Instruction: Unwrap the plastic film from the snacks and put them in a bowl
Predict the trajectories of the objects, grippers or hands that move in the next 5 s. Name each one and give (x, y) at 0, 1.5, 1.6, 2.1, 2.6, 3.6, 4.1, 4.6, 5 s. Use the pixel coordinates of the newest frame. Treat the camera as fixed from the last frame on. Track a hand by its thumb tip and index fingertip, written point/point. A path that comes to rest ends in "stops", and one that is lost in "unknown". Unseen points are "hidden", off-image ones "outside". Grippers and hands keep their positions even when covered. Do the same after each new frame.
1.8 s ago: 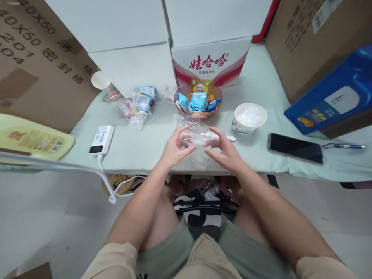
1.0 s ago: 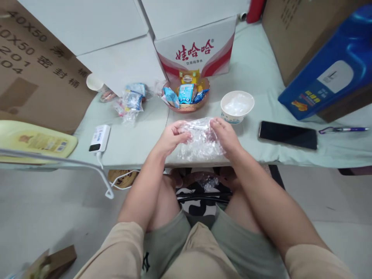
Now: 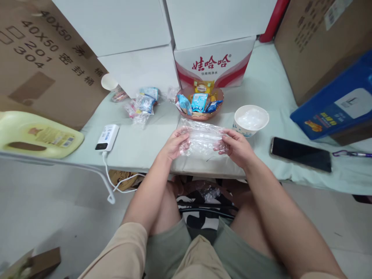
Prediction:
clear plastic film: (202, 140) (205, 141) (190, 131) (219, 125) (245, 120) hidden hidden hidden hidden
left hand: (192, 136)/(190, 132) (207, 141)/(200, 137) (195, 127)/(187, 128) (254, 126)/(250, 123) (244, 139)/(239, 126) (247, 130)/(251, 122) (263, 126)/(256, 129) (259, 142)/(250, 133) (272, 123)/(260, 118)
right hand: (218, 137)/(216, 134) (208, 138)/(208, 137) (209, 137)/(208, 137) (204, 151)/(199, 148) (201, 151)/(196, 147) unknown

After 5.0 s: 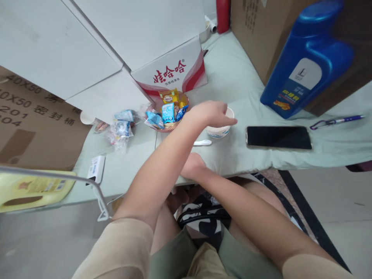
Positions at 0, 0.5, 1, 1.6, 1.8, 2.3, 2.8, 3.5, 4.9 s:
clear plastic film: (121, 133) (121, 133) (122, 130) (124, 135) (125, 139) (130, 146) (132, 158) (161, 158) (164, 168)
blue and yellow snack packets: (122, 129) (122, 129) (125, 130) (125, 133) (126, 137) (129, 144) (133, 143) (153, 153) (158, 169)
left hand: (232, 119)/(223, 115) (132, 137)/(131, 134) (125, 135)/(124, 133) (123, 140)/(123, 139) (125, 145)/(126, 143) (128, 151)/(132, 151) (130, 143)/(132, 143) (159, 158)/(155, 144) (157, 161)/(162, 152)
right hand: (176, 164)/(176, 164) (172, 170)/(173, 174) (162, 177)/(165, 182) (154, 184)/(157, 190) (150, 190)/(154, 194) (145, 192)/(148, 195) (161, 160)/(158, 151) (158, 166)/(160, 166) (164, 161)/(169, 156)

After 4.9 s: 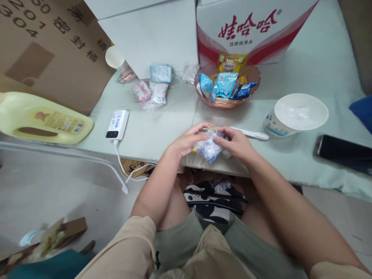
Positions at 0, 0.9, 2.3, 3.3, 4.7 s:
clear plastic film: (209, 146) (196, 118) (199, 133) (199, 133) (179, 129)
blue and yellow snack packets: (209, 145) (194, 117) (205, 137) (205, 137) (221, 137)
white utility knife: (249, 133) (233, 126) (241, 135) stops
left hand: (210, 136)/(211, 127) (196, 127)/(190, 118) (175, 116)/(173, 127) (190, 129)/(189, 133) (144, 111)/(151, 119)
right hand: (213, 138)/(213, 134) (234, 132)/(231, 129) (183, 211)/(178, 195) (186, 200)/(177, 192) (235, 123)/(210, 125)

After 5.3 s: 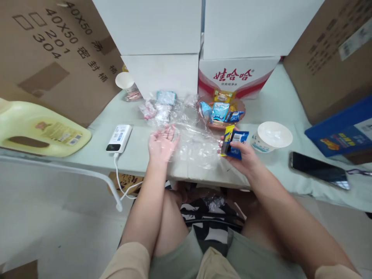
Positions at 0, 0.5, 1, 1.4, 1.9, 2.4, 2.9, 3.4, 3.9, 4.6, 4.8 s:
clear plastic film: (192, 139) (191, 136) (188, 150) (202, 148) (205, 151) (199, 153) (207, 155) (211, 151) (216, 163) (212, 181) (214, 165)
blue and yellow snack packets: (234, 143) (209, 102) stops
left hand: (160, 130)/(159, 133) (165, 128)/(163, 131) (154, 127)/(168, 138) (177, 119)/(181, 135) (186, 141)/(182, 134) (176, 146)/(173, 132) (180, 145)/(178, 144) (180, 141)/(175, 139) (196, 140)/(190, 144) (199, 139)/(202, 146) (184, 126)/(199, 132)
right hand: (230, 143)/(230, 128) (215, 85)/(223, 76) (223, 146)/(213, 139) (230, 145)/(224, 140) (234, 147)/(236, 137) (230, 157)/(225, 144) (235, 154)/(235, 143) (255, 153)/(257, 158) (244, 158)/(245, 149) (211, 168)/(214, 168) (219, 153)/(222, 154)

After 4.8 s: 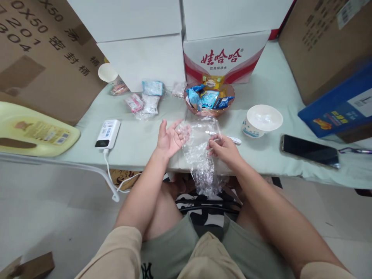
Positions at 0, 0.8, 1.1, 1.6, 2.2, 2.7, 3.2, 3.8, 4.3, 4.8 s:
clear plastic film: (202, 155) (198, 149) (198, 154) (198, 155) (205, 140) (204, 143) (212, 130) (224, 136) (241, 97) (273, 121)
left hand: (168, 116)/(186, 122) (192, 139)/(189, 138) (189, 142)/(191, 141) (187, 145)/(190, 141) (200, 140)/(198, 134) (181, 130)/(184, 138) (190, 133)/(184, 130) (227, 137)/(224, 136) (241, 100)/(235, 95) (263, 126)/(267, 125)
right hand: (206, 142)/(210, 143) (213, 144)/(212, 129) (214, 147)/(209, 143) (209, 148)/(208, 132) (211, 139)/(214, 140) (222, 139)/(216, 131) (220, 138)/(223, 137) (227, 135)/(222, 133) (220, 138)/(215, 139) (207, 145)/(201, 140)

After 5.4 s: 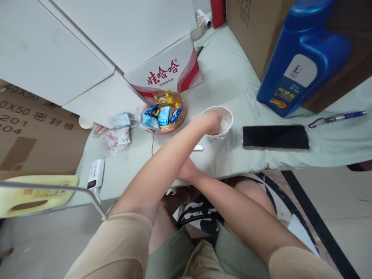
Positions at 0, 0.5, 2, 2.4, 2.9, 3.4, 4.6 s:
white utility knife: (198, 148) (198, 148) (147, 169) (161, 171) (164, 166) (179, 148) (164, 152)
film-wrapped white snack packet: (123, 136) (123, 136) (123, 136) (167, 151) (165, 148) (173, 148) (167, 139)
left hand: (213, 134)/(217, 130) (159, 127)/(151, 135) unknown
right hand: (163, 167)/(160, 157) (174, 162)/(167, 161) (156, 166)/(152, 167) (163, 170)/(161, 173) (161, 168)/(166, 167) (168, 152)/(178, 156) (165, 154)/(171, 158)

